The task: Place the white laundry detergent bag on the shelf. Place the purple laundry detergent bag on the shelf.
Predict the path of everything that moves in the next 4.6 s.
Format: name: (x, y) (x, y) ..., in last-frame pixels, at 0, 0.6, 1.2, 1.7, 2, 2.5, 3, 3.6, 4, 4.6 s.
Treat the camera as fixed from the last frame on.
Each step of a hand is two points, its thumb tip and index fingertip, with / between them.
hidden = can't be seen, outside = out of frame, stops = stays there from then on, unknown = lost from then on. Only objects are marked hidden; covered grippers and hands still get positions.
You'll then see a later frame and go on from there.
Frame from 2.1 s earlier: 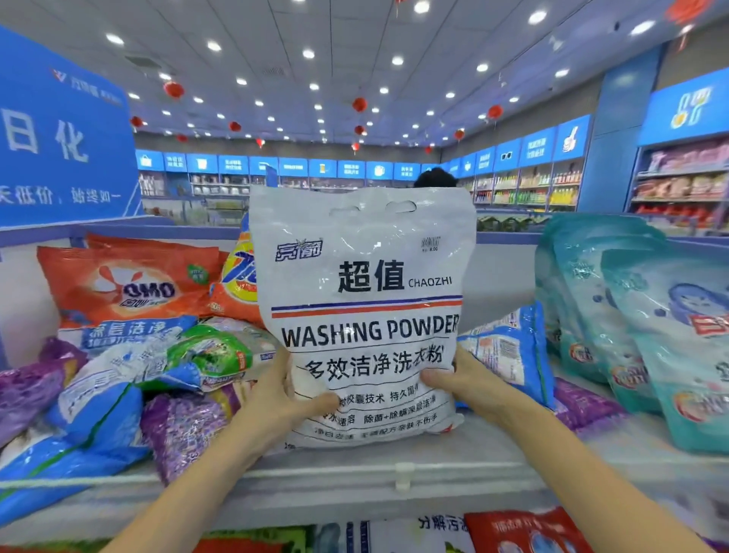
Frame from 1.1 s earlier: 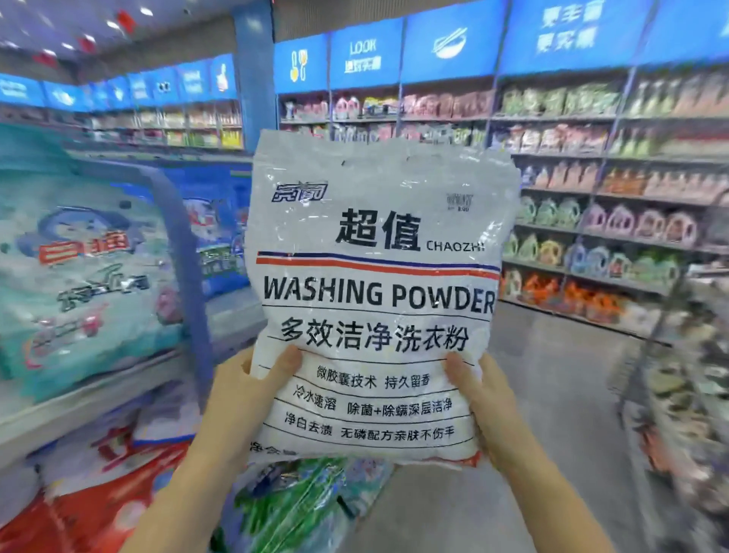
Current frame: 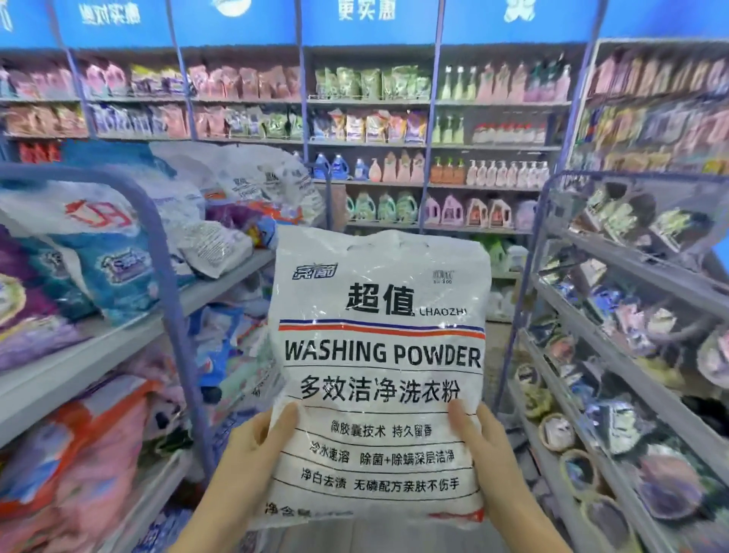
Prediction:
white Chaozhi washing powder bag: (379, 374) (372, 254) (329, 178) (289, 171) (276, 191) (279, 196) (276, 196) (282, 193) (292, 191) (292, 191)
purple Eichimoo lavender detergent bag: (233, 219) (233, 219) (233, 219) (233, 219) (233, 219) (233, 219) (233, 219) (233, 219) (230, 203) (241, 172)
orange Tide detergent bag: (271, 219) (271, 219) (271, 219) (269, 220) (268, 219) (289, 210) (289, 210) (289, 210) (289, 210) (301, 204)
left hand: (302, 399)/(312, 418) (342, 264)/(347, 270) (313, 191)/(319, 190) (305, 226)/(284, 214) (287, 224)/(274, 216) (311, 220)/(309, 210) (297, 226)/(291, 208) (296, 196)/(290, 187) (238, 203)/(226, 204) (222, 153)/(235, 156)
right hand: (436, 403)/(433, 395) (404, 250)/(396, 261) (353, 179)/(344, 183) (314, 167)/(300, 171) (301, 187)/(293, 185) (298, 195)/(296, 182) (295, 188)/(291, 176) (297, 188)/(287, 180) (301, 194)/(291, 182) (290, 207)/(272, 201)

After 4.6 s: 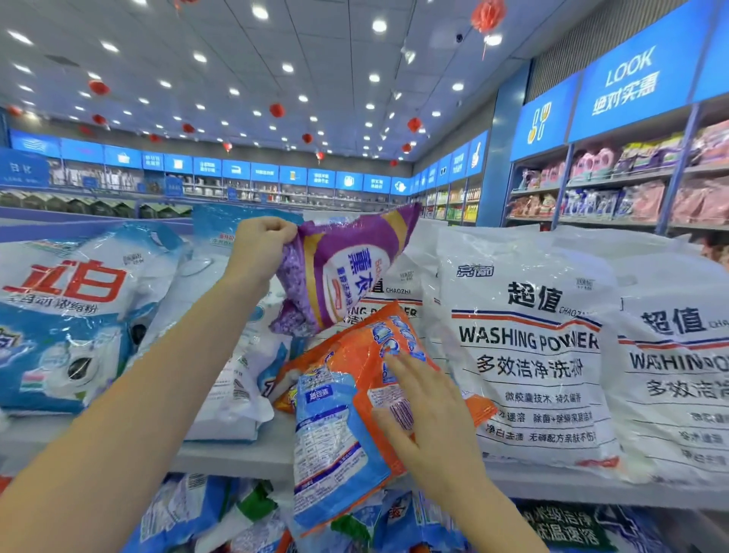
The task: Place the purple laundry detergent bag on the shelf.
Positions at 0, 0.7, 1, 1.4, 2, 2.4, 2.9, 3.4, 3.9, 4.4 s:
purple Eichimoo lavender detergent bag: (339, 271) (393, 307) (373, 296) (383, 302) (400, 312) (379, 303) (379, 335) (259, 373) outside outside
orange Tide detergent bag: (359, 410) (339, 457) stops
left hand: (295, 229)/(302, 237) (301, 332)/(311, 356) (261, 364)/(315, 364) (330, 375)/(312, 360) (345, 407)/(339, 397) (309, 378)/(322, 365) (320, 401)/(317, 430) (250, 456)/(229, 410) outside outside
right hand: (371, 397)/(379, 355) (420, 214)/(429, 241) (389, 179)/(408, 218) (417, 190)/(427, 234) (453, 200)/(458, 241) (423, 174)/(431, 219) (391, 215)/(407, 245) (216, 255)/(270, 277) outside outside

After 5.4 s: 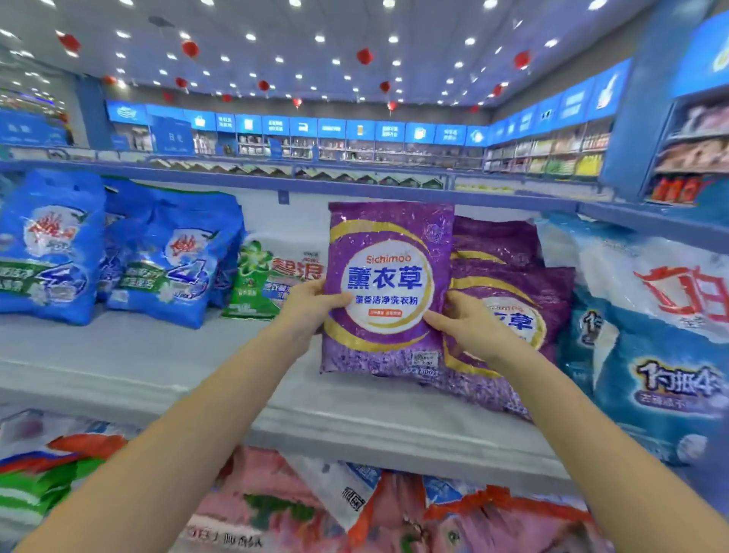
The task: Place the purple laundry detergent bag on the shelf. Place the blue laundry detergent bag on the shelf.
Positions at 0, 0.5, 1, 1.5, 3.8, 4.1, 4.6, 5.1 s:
purple Eichimoo lavender detergent bag: (385, 291) (386, 312) (386, 310) (378, 311) outside outside hidden hidden
left hand: (351, 297)/(352, 290) (351, 303)/(354, 299) (346, 304)/(351, 303) (361, 303)/(348, 300) outside outside outside outside
right hand: (421, 310)/(423, 309) (442, 380)/(464, 327) (480, 392)/(477, 325) (393, 364)/(418, 305) outside outside unknown

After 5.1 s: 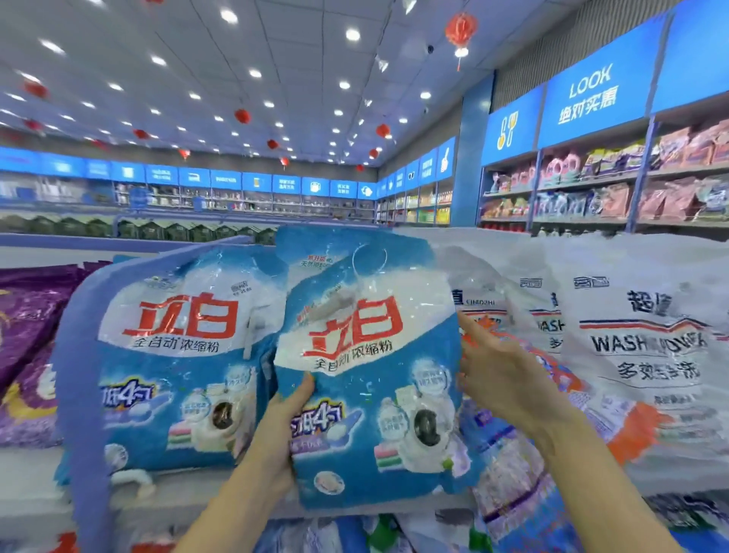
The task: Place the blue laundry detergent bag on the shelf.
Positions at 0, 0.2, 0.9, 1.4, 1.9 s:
blue and white Liby detergent bag: (370, 376) (380, 371) (355, 352) (350, 354) (348, 354)
orange Tide detergent bag: (547, 439) (547, 439) (547, 439) (547, 439) (536, 421)
left hand: (339, 377)/(346, 381) (350, 382)/(346, 365) (311, 348)/(277, 327) (404, 424)/(365, 365) (401, 420)/(354, 372)
right hand: (446, 342)/(436, 306) (437, 310)/(431, 313) (416, 301)/(412, 302) (489, 323)/(485, 299) (539, 475)/(489, 453)

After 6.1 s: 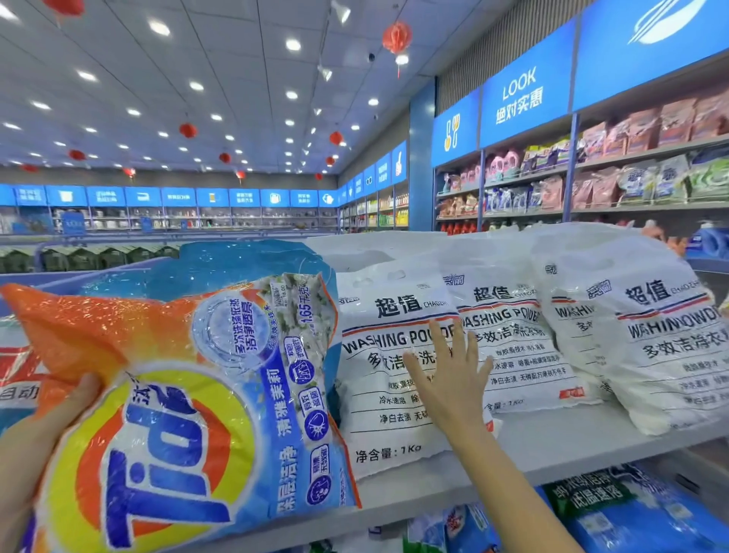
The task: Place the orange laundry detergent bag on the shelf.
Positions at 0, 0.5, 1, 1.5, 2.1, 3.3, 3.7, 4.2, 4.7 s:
orange Tide detergent bag: hidden hidden (245, 408) (312, 375) (260, 409) hidden hidden hidden hidden

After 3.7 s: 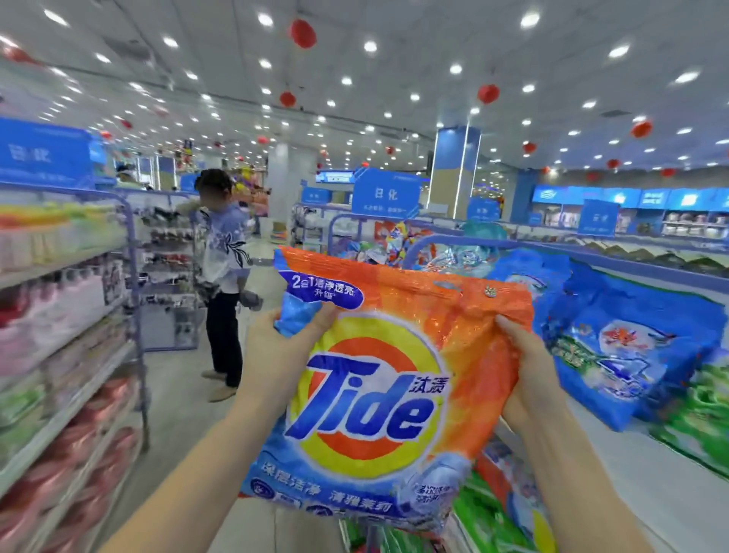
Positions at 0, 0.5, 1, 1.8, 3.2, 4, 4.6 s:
orange Tide detergent bag: (382, 393) (297, 314) (274, 254) (362, 226) (395, 250) (397, 251) (371, 238)
left hand: (330, 304)/(327, 317) (263, 268)/(254, 281) (249, 224)/(246, 234) (354, 199)/(356, 208) (390, 249)/(396, 253) (392, 252)/(397, 253) (349, 232)/(353, 231)
right hand: (488, 311)/(475, 304) (352, 261)/(354, 261) (319, 219)/(318, 219) (392, 195)/(390, 197) (398, 247)/(414, 248) (400, 248)/(420, 249) (358, 243)/(363, 243)

